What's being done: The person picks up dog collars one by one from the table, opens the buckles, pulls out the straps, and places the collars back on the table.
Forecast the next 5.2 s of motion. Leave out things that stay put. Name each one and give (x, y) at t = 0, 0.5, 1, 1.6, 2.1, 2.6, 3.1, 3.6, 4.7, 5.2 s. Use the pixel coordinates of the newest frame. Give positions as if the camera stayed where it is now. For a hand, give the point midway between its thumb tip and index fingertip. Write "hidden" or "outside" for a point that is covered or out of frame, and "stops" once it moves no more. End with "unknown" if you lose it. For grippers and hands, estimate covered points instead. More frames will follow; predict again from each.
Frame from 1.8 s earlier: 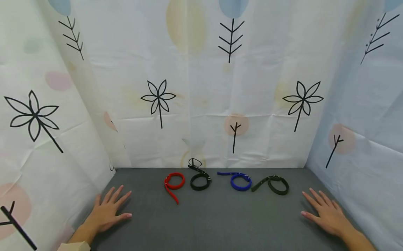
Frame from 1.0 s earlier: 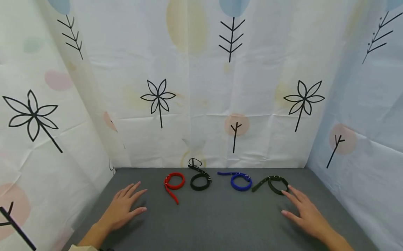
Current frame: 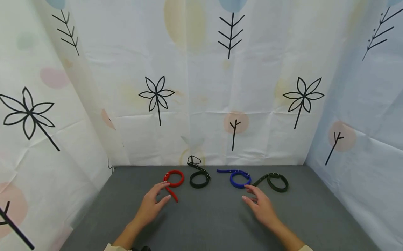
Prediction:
black dog collar: (200, 177) (200, 177) (200, 177) (200, 177) (200, 179) (204, 181) (208, 185) (210, 188) (210, 194) (208, 197)
left hand: (169, 192) (183, 185) (190, 179) (192, 176) (194, 180) (199, 184) (204, 188) (207, 193) stops
right hand: (243, 192) (225, 188) (214, 182) (208, 179) (208, 180) (214, 179) (215, 179) (214, 182) (210, 192) (209, 195)

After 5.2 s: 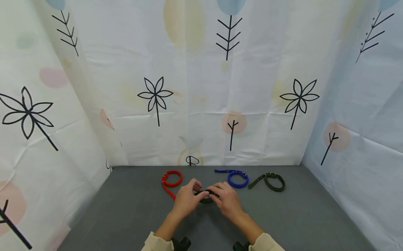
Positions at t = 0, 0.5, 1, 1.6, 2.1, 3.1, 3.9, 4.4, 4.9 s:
right hand: (207, 194) (208, 194) (210, 189) (211, 189) (210, 192) (212, 188) (215, 183) (209, 189) (211, 187)

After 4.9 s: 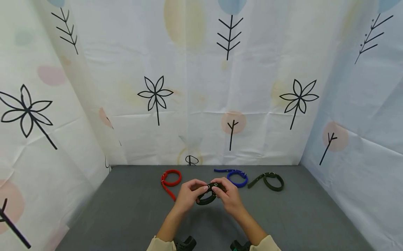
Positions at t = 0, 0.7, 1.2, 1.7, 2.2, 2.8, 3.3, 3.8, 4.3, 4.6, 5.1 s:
black dog collar: (207, 193) (210, 189) (212, 190) (213, 187) (213, 189) (214, 189) (214, 190) (214, 191) (212, 194) (208, 193) (206, 194)
left hand: (206, 188) (205, 187) (206, 188) (209, 188) (211, 193) (210, 196) (210, 198) (211, 195) (208, 190) (204, 187) (202, 185)
right hand: (212, 187) (218, 179) (223, 175) (218, 182) (215, 186) (215, 189) (217, 189) (221, 185) (220, 182) (213, 186) (209, 191)

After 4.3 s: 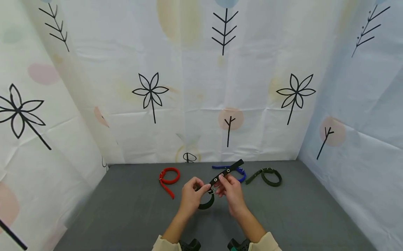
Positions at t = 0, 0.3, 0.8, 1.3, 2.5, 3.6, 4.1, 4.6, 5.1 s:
black dog collar: (210, 191) (205, 190) (204, 192) (204, 192) (202, 191) (205, 195) (205, 196) (206, 198) (206, 200)
left hand: (206, 187) (202, 184) (199, 183) (199, 182) (191, 180) (195, 184) (194, 185) (197, 186) (200, 186)
right hand: (218, 179) (210, 184) (207, 189) (209, 193) (215, 197) (207, 189) (208, 190) (210, 192) (216, 194)

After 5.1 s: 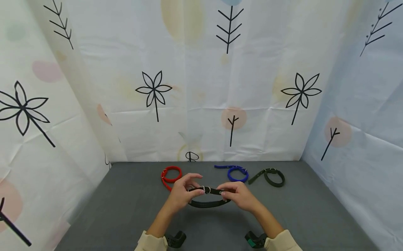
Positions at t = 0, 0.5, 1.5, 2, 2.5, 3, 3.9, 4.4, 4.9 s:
black dog collar: (208, 199) (213, 221) (220, 210) (219, 203) (218, 198) stops
left hand: (202, 186) (195, 193) (173, 199) (167, 195) (167, 193) (168, 191) (166, 192) (174, 178) (205, 172)
right hand: (218, 193) (234, 187) (271, 199) (270, 201) (268, 198) (267, 197) (272, 196) (265, 178) (252, 165)

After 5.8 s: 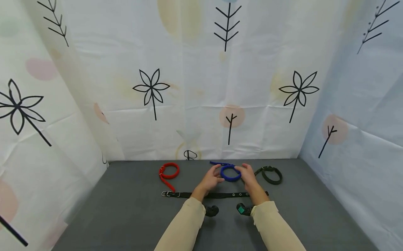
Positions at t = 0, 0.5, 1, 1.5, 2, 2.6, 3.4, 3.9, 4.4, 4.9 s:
blue dog collar: (230, 172) (228, 174) (226, 179) (226, 184) (225, 186) (221, 187) (220, 189) stops
left hand: (222, 173) (220, 174) (220, 179) (222, 181) (220, 183) (218, 183) (216, 184) (216, 183) (215, 184) (213, 185)
right hand: (239, 166) (238, 170) (237, 172) (231, 175) (226, 180) (221, 184) (220, 185) (221, 182) stops

